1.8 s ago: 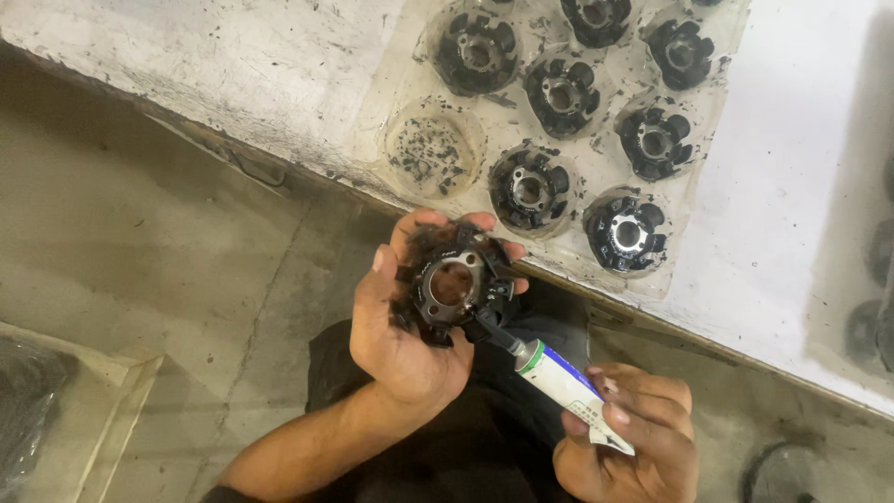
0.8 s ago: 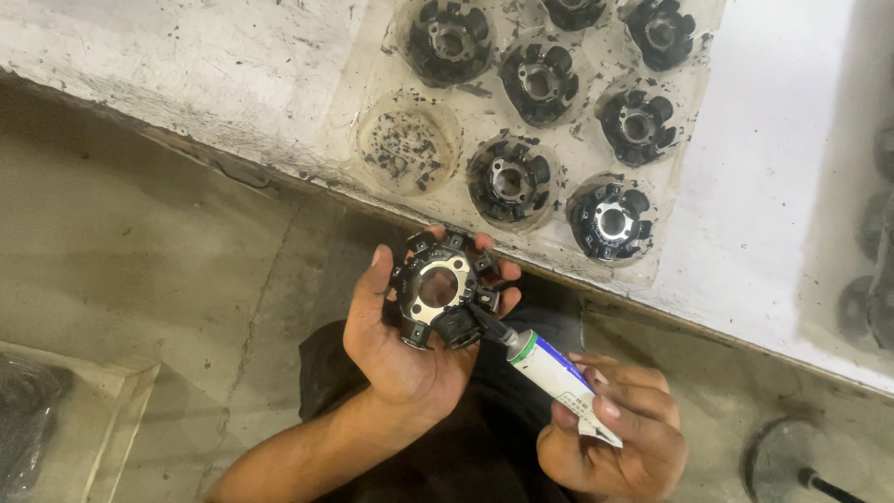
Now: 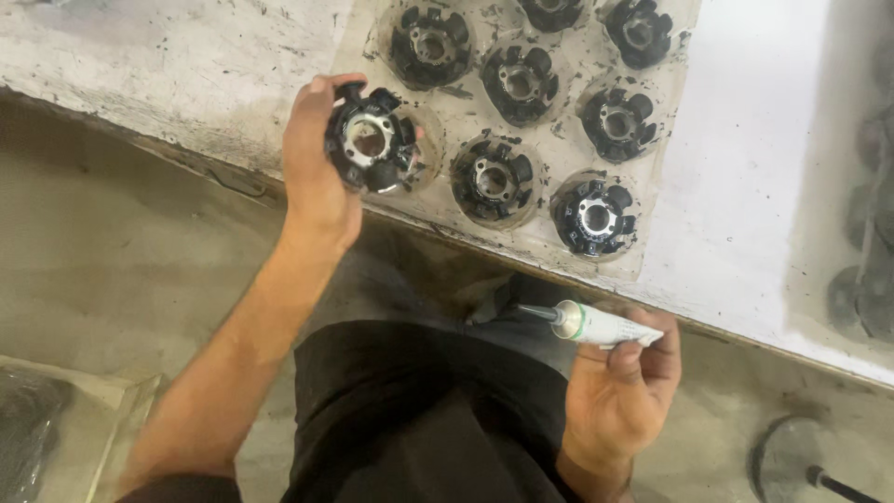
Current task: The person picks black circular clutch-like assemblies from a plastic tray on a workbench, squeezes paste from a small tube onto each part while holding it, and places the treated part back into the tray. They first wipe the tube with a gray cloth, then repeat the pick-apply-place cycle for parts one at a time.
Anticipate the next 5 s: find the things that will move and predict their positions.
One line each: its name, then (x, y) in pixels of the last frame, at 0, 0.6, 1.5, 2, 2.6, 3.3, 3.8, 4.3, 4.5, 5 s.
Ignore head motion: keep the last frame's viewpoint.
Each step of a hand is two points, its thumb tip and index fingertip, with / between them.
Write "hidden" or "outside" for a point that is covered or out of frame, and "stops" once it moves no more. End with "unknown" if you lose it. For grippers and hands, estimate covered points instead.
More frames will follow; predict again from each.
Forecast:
white paste tube with nozzle: (598, 327) (619, 300) (580, 338) (565, 380) (558, 379) (573, 373) (573, 368) (567, 362) (572, 352) (600, 366)
black circular stator assembly: (369, 138) (396, 144) stops
black circular stator assembly: (429, 46) (433, 41) (445, 250) (461, 278) (469, 275) (456, 269) (466, 278) (463, 273) (455, 260) (431, 41)
left hand: (325, 81)/(363, 86) (461, 79)/(426, 50) (385, 245)/(444, 199) (441, 296)/(470, 254) (452, 283)/(482, 252) (402, 252)/(444, 208) (409, 244)/(467, 222) (407, 235)/(467, 223) (394, 216)/(456, 206) outside
right hand: (637, 347)/(641, 317) (663, 320)/(631, 283) (593, 370)/(621, 349) (577, 388)/(619, 395) (566, 393)/(607, 405) (586, 387)/(634, 396) (585, 381)/(637, 397) (582, 378)/(621, 384) (586, 372)/(629, 372) (619, 385)/(656, 376)

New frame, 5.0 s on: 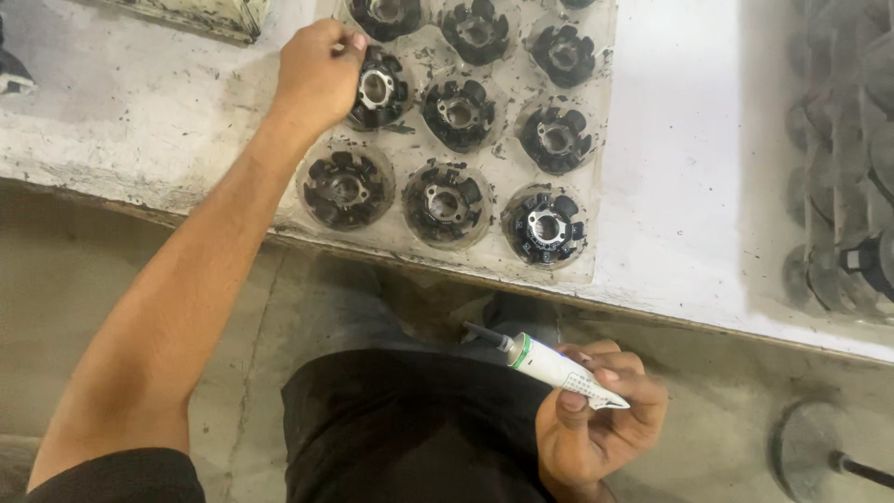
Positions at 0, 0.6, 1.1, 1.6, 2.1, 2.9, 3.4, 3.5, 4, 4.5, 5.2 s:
white paste tube with nozzle: (555, 370) (565, 354) (571, 346) (545, 334) (542, 334) (559, 317) (587, 311) (588, 313) (579, 400) (557, 399) (554, 397)
black circular stator assembly: (460, 113) (460, 113) (460, 113) (460, 113) (460, 113) (462, 110) (474, 193) (473, 226) (476, 308) (471, 314) (468, 305)
left hand: (361, 26)/(355, 39) (451, 133)/(468, 113) (282, 68)/(270, 31) (7, 72)/outside (42, 75)/(8, 88) (468, 153)/(452, 121) (482, 213)/(466, 176) (460, 265)/(453, 179) (462, 331)/(492, 277) (464, 331)/(495, 283) (454, 315)/(484, 279)
right hand: (573, 386)/(607, 373) (582, 372)/(608, 360) (591, 364)/(612, 354) (565, 349)/(588, 340) (561, 348)/(583, 340) (595, 326)/(575, 297) (613, 334)/(605, 304) (609, 337)/(606, 308) (592, 416)/(630, 416) (558, 405)/(604, 424) (557, 407)/(599, 426)

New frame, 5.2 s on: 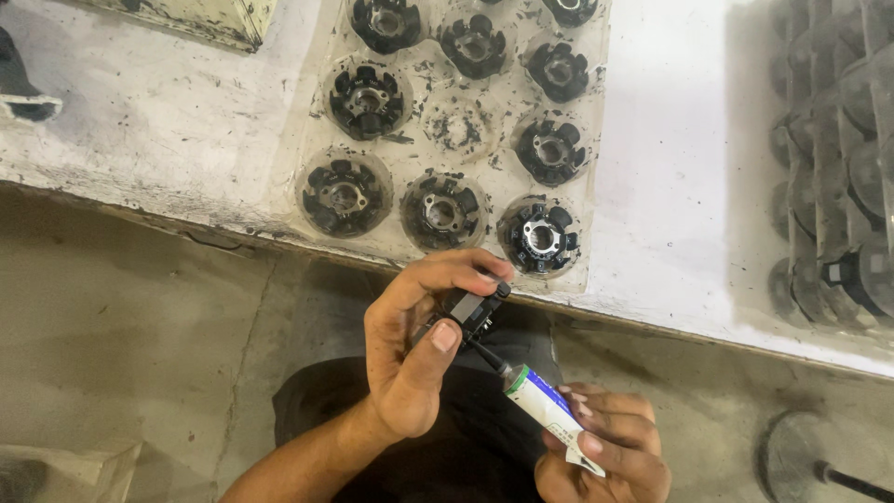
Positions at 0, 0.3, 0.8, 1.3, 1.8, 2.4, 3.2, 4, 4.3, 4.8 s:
white paste tube with nozzle: (546, 407) (547, 409) (561, 395) (549, 392) (566, 382) (593, 388) (605, 341) (546, 425) (533, 445) (520, 444)
black circular stator assembly: (465, 316) (453, 319) (448, 308) (448, 306) (443, 284) (472, 129) (463, 124) stops
black circular stator assembly: (441, 212) (441, 212) (441, 212) (441, 212) (441, 212) (441, 212) (127, 306) (394, 317) (420, 361) (427, 352)
left hand: (450, 325)/(480, 290) (429, 325)/(463, 288) (393, 294)/(439, 251) (397, 284)/(446, 258) (383, 250)/(441, 233) (461, 143)/(454, 135) (108, 293)/(134, 291) (350, 341)/(397, 258) (384, 367)/(433, 331) (406, 362)/(444, 332)
right hand: (550, 417)/(591, 436) (552, 416)/(596, 438) (575, 412)/(622, 427) (550, 405)/(602, 416) (575, 396)/(620, 404) (608, 409)/(645, 406) (631, 357)/(643, 341) (560, 448)/(593, 437) (544, 459)/(583, 470) (512, 454)/(562, 473)

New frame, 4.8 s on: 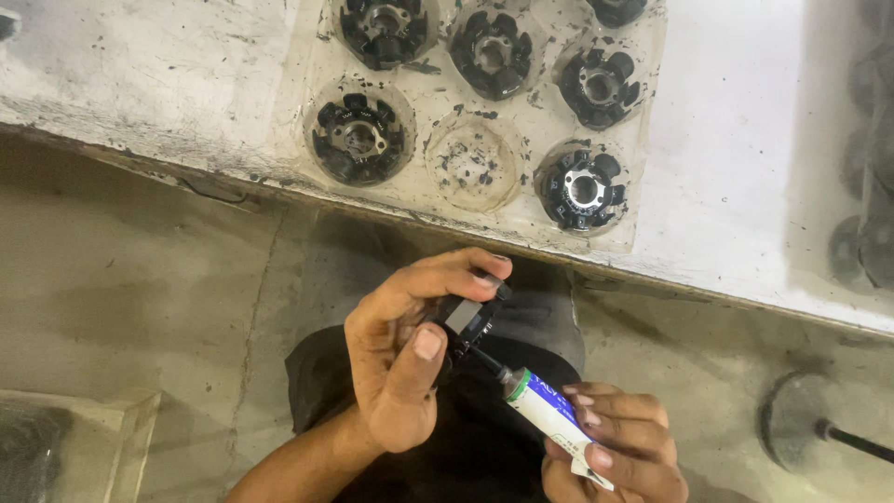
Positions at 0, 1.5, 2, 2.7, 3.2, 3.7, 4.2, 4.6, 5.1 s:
white paste tube with nozzle: (550, 414) (570, 387) (571, 382) (717, 326) (706, 311) (613, 326) (595, 382) stops
black circular stator assembly: (464, 321) (468, 296) (472, 287) (509, 165) (493, 147) stops
black circular stator assembly: (584, 189) (584, 189) (584, 189) (584, 189) (612, 208) (521, 227) (550, 280) (552, 286) (554, 268)
left hand: (435, 331)/(477, 295) (409, 277)/(459, 249) (408, 262)/(462, 241) (488, 145)/(503, 132) (617, 248)/(594, 210) (483, 241)/(512, 163) (535, 296)/(565, 243) (549, 296)/(574, 247) (540, 278)/(567, 238)
right hand: (540, 423)/(598, 446) (576, 399)/(635, 418) (579, 394)/(632, 404) (749, 351)/(763, 330) (720, 338)/(735, 315) (631, 352)/(655, 338) (603, 381)/(649, 404) (589, 386)/(649, 415) (595, 387)/(655, 415)

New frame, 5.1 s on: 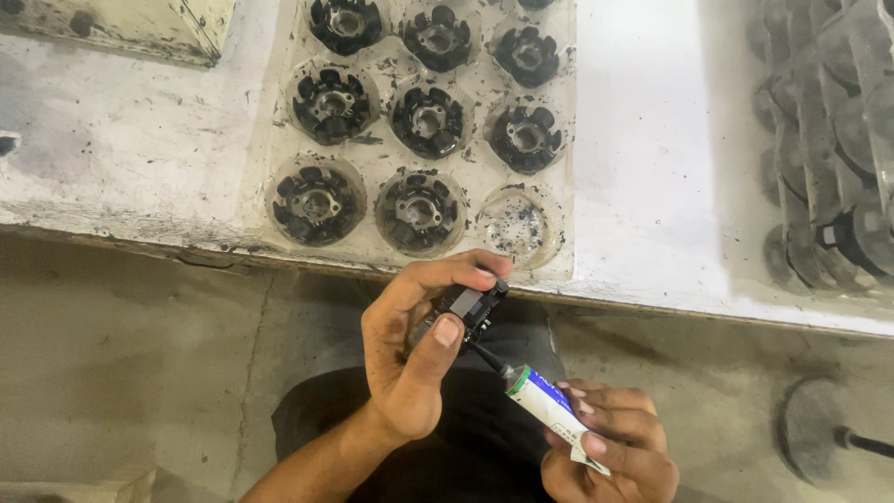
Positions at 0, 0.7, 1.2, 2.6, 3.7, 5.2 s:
white paste tube with nozzle: (549, 408) (567, 402) (565, 402) (637, 391) (556, 408) (557, 410)
black circular stator assembly: (464, 310) (456, 319) (454, 318) (522, 227) stops
black circular stator assembly: (525, 137) (525, 137) (525, 137) (535, 135) (444, 338) (421, 319)
left hand: (453, 320)/(479, 283) (400, 298)/(451, 262) (402, 294)/(453, 265) (551, 168)/(526, 140) (440, 363)/(465, 305) (365, 317)/(413, 265)
right hand: (548, 414)/(595, 434) (576, 407)/(630, 429) (569, 409)/(627, 427) (654, 413)/(698, 424) (567, 413)/(612, 433) (562, 415)/(619, 435)

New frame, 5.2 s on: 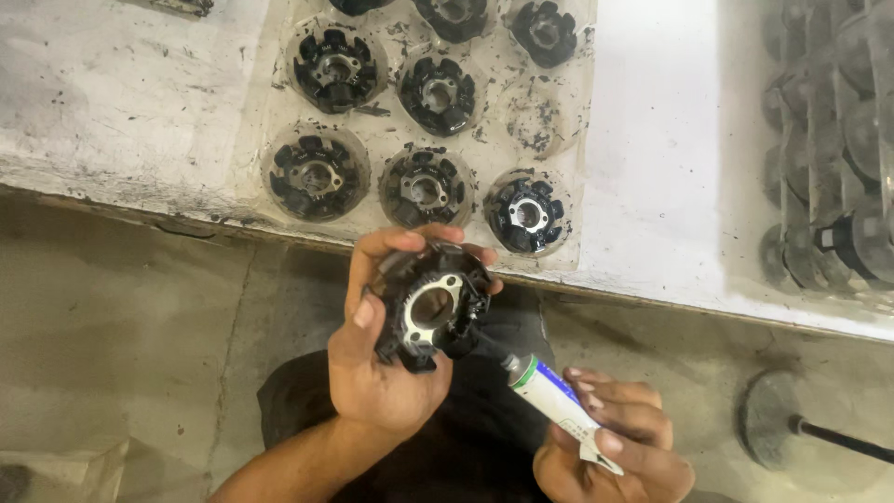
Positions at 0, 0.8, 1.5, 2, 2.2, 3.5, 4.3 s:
white paste tube with nozzle: (556, 401) (556, 399) (649, 374) (621, 356) (615, 349) (534, 393) (532, 394)
black circular stator assembly: (433, 307) (446, 303) (521, 114) (538, 113) stops
black circular stator assembly: (356, 3) (356, 3) (356, 3) (356, 3) outside (434, 302) (437, 313)
left hand: (373, 302)/(423, 249) (385, 275)/(443, 247) (500, 66)/(517, 75) outside outside (402, 293)/(446, 249) (420, 324)/(464, 283)
right hand: (561, 406)/(618, 428) (567, 406)/(620, 431) (662, 396)/(705, 399) (637, 373)/(672, 375) (632, 370)/(665, 364) (542, 402)/(581, 411) (527, 402)/(582, 420)

